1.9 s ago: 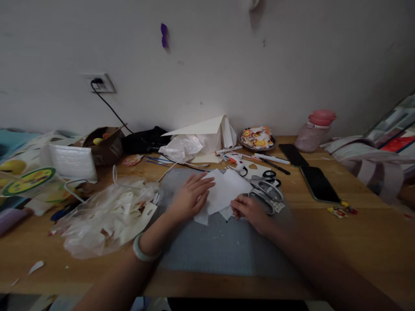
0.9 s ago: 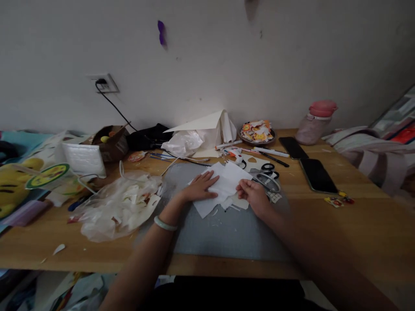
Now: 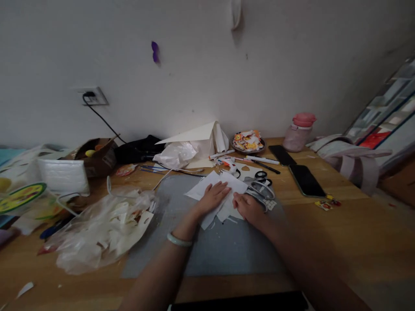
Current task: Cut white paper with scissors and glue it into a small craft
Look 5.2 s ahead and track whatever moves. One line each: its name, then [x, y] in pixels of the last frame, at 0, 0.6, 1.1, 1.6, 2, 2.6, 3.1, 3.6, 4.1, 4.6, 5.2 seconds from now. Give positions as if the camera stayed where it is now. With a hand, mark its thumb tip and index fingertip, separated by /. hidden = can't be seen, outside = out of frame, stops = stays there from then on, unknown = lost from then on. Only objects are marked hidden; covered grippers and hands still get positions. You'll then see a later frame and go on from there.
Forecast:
white paper sheet: [224, 185] [220, 181] [220, 183] [216, 181] [216, 180] [216, 180] [215, 184] [209, 186] [213, 190] stops
left hand: [227, 189]/[232, 188] [232, 198]/[230, 200] [217, 179]/[219, 184] [230, 189]/[229, 193] [232, 200]/[234, 199] [232, 198]/[233, 198] [224, 184]/[224, 188] [222, 184]/[220, 187] [228, 189]/[220, 183] [226, 200]/[232, 191] [237, 201]/[228, 206]
right hand: [233, 192]/[236, 206] [245, 179]/[237, 186] [246, 181]/[243, 185] [232, 196]/[231, 198] [235, 199]/[235, 202] [233, 196]/[233, 196] [242, 184]/[243, 188] [234, 196]/[231, 190] [236, 191]/[236, 194] [231, 197]/[232, 196] [233, 195]/[234, 198]

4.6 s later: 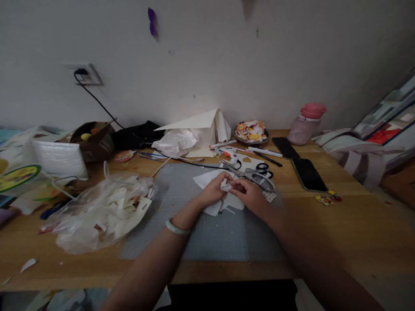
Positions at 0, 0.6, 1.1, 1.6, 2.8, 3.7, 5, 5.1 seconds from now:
left hand: [225, 192]/[231, 183] [236, 193]/[227, 198] [232, 195]/[227, 202] [232, 193]/[226, 199] [231, 198]/[228, 202] [233, 197]/[230, 201] [234, 200]/[227, 203] [234, 199]/[225, 201]
right hand: [230, 189]/[231, 188] [232, 187]/[233, 190] [227, 191]/[233, 198] [239, 182]/[243, 190] [230, 188]/[234, 194] [227, 192]/[230, 197] [239, 179]/[240, 188] [240, 179]/[243, 185]

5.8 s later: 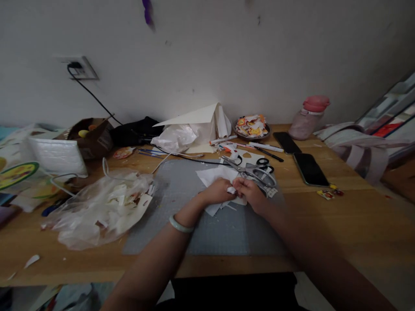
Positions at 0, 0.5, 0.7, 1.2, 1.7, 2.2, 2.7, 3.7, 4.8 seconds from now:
right hand: [233, 183]/[237, 189] [229, 188]/[234, 190] [236, 180]/[238, 188] [231, 185]/[235, 190] [235, 179]/[238, 183] [241, 177]/[242, 186] [233, 183]/[239, 191] [232, 184]/[237, 190] [228, 188]/[233, 192]

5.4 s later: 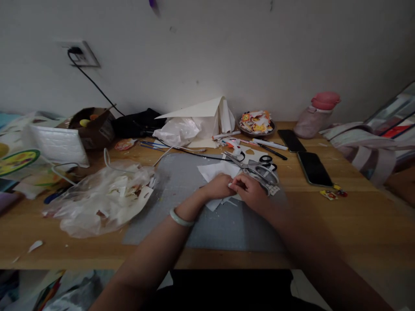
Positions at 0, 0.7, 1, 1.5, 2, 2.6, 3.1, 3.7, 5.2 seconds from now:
right hand: [231, 183]/[235, 186] [230, 188]/[235, 191] [243, 173]/[245, 180] [234, 181]/[239, 188] [230, 187]/[236, 191] [232, 185]/[237, 190] [239, 175]/[241, 182] [244, 171]/[247, 178] [231, 214]/[233, 216]

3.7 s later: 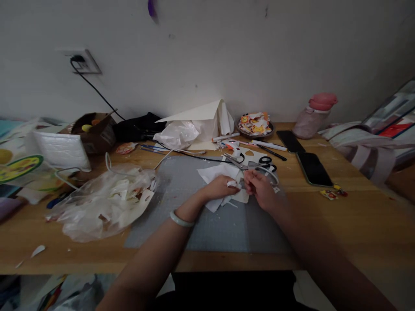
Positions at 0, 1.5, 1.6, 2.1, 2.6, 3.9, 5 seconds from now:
white paper sheet: [215, 173] [214, 175] [214, 174] [212, 174] [207, 177] [204, 178] [210, 174]
left hand: [237, 191]/[233, 195] [237, 190]/[230, 192] [238, 187]/[229, 189] [238, 184]/[227, 185] [231, 170]/[222, 176] [224, 161]/[222, 172] [239, 180]/[235, 183]
right hand: [243, 173]/[246, 180] [231, 215]/[233, 217] [233, 220]/[233, 222] [235, 229]/[234, 226] [224, 206]/[225, 205] [226, 204]/[228, 208] [242, 177]/[250, 180]

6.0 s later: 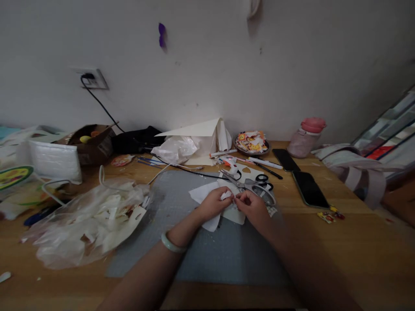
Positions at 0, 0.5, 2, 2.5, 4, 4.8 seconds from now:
left hand: [234, 196]/[232, 200] [234, 198]/[233, 200] [232, 199]/[232, 202] [230, 198]/[230, 202] [231, 213]/[226, 219] [231, 212]/[226, 217]
right hand: [234, 198]/[241, 205] [236, 196]/[232, 194] [238, 203]/[230, 198] [235, 205]/[230, 202] [228, 208]/[234, 213] [228, 207]/[232, 209]

